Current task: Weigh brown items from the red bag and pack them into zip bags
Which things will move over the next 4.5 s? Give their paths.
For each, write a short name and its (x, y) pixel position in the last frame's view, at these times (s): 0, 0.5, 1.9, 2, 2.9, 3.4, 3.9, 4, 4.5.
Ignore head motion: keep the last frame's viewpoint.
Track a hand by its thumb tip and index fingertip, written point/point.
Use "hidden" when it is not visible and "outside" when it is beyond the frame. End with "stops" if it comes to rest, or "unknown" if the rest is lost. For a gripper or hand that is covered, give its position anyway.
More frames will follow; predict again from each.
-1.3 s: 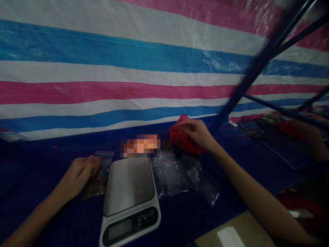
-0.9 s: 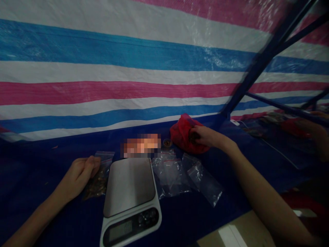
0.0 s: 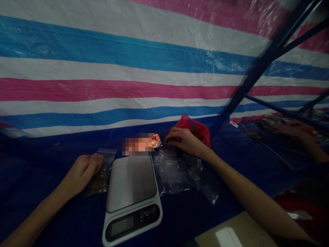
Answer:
small clear plastic cup: (167, 143) (167, 143) (167, 143) (167, 143) (167, 143) (167, 143) (170, 135) (165, 133) (134, 175)
left hand: (100, 154)/(92, 174) (101, 154)/(93, 174) (102, 153)/(96, 174) (102, 153)/(96, 175) (103, 155)/(95, 167) stops
right hand: (168, 142)/(165, 142) (187, 129)/(183, 131) (176, 222)/(174, 235) (177, 224)/(173, 235) (167, 150)/(159, 147) (177, 167)/(168, 162) (164, 137)/(161, 126) (160, 138)/(156, 124) (139, 177)/(128, 151)

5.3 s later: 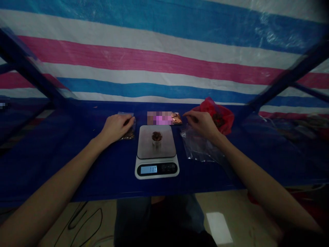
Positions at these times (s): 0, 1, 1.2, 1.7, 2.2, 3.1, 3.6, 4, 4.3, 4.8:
right hand: (188, 118)/(182, 117) (187, 118)/(182, 117) (177, 123)/(173, 122) (158, 139)/(152, 140) (161, 136)/(151, 142) (156, 136)/(153, 141) (153, 140)/(152, 142) (156, 131)/(153, 134) (201, 101)/(198, 100) (224, 115)/(214, 118)

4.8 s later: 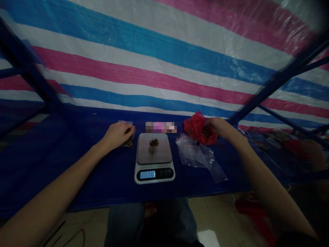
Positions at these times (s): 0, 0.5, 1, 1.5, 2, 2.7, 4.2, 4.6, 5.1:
right hand: (211, 127)/(203, 129) (191, 131)/(188, 132) (180, 132)/(181, 133) (209, 129)/(209, 130) (164, 140)/(159, 140) (157, 140)/(154, 143) (155, 146)/(152, 149) (155, 144)/(153, 146) (203, 120)/(202, 121)

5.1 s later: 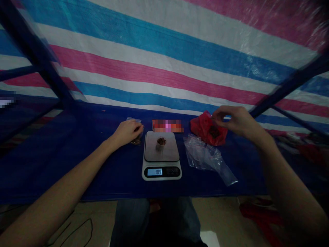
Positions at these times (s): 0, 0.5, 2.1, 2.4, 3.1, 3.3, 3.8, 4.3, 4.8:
clear zip bag: hidden hidden hidden hidden hidden hidden hidden (196, 150) (194, 136)
left hand: (143, 127)/(138, 133) (142, 126)/(138, 133) (143, 128)/(139, 134) (143, 127)/(139, 134) (143, 127)/(138, 134) (143, 127)/(138, 134) (144, 127)/(139, 134) (141, 120)/(136, 128) (169, 126)/(169, 116)
right hand: (213, 121)/(212, 121) (206, 138)/(202, 138) (205, 117)/(206, 117) unknown

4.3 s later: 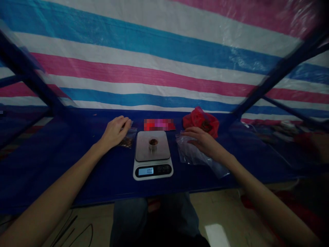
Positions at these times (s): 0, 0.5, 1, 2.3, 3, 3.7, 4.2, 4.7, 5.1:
small clear plastic cup: (153, 145) (153, 145) (153, 145) (154, 135) (187, 115) (184, 122) (182, 125) stops
clear zip bag: (188, 147) (184, 133) (164, 142) (151, 145) (140, 141) (146, 134) (157, 139) (160, 139) (162, 141)
left hand: (131, 121)/(127, 130) (156, 124)/(157, 115) (163, 129)/(173, 124) (149, 138)/(150, 130) (148, 128)/(142, 121) (150, 119)/(147, 125) (157, 128)/(157, 130) (157, 130)/(159, 134) (158, 132)/(160, 137)
right hand: (187, 141)/(181, 136) (185, 122)/(184, 124) (167, 137)/(158, 134) (152, 140)/(154, 130) (192, 111)/(186, 107) (179, 122)/(183, 120) (166, 130)/(164, 138) (169, 130)/(169, 137) (169, 131)/(170, 137)

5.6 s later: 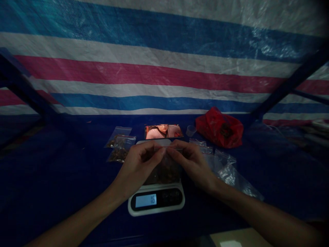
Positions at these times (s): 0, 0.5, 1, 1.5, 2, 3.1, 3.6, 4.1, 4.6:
clear zip bag: (166, 167) (169, 172) (163, 165) (121, 146) (121, 146) (126, 147) stops
left hand: (167, 149)/(167, 157) (169, 157)/(165, 168) (160, 147)/(163, 152) (123, 128)/(117, 138) (120, 133)/(120, 135) (129, 141)/(129, 118) (130, 140)/(130, 118) (126, 130)/(134, 114) (128, 130)/(127, 111)
right hand: (168, 150)/(167, 158) (169, 156)/(172, 165) (170, 149)/(178, 159) (222, 104)/(220, 111) (215, 120)/(214, 123) (214, 130)/(213, 128) (218, 126)/(210, 124) (224, 119)/(216, 118) (205, 124)/(201, 123)

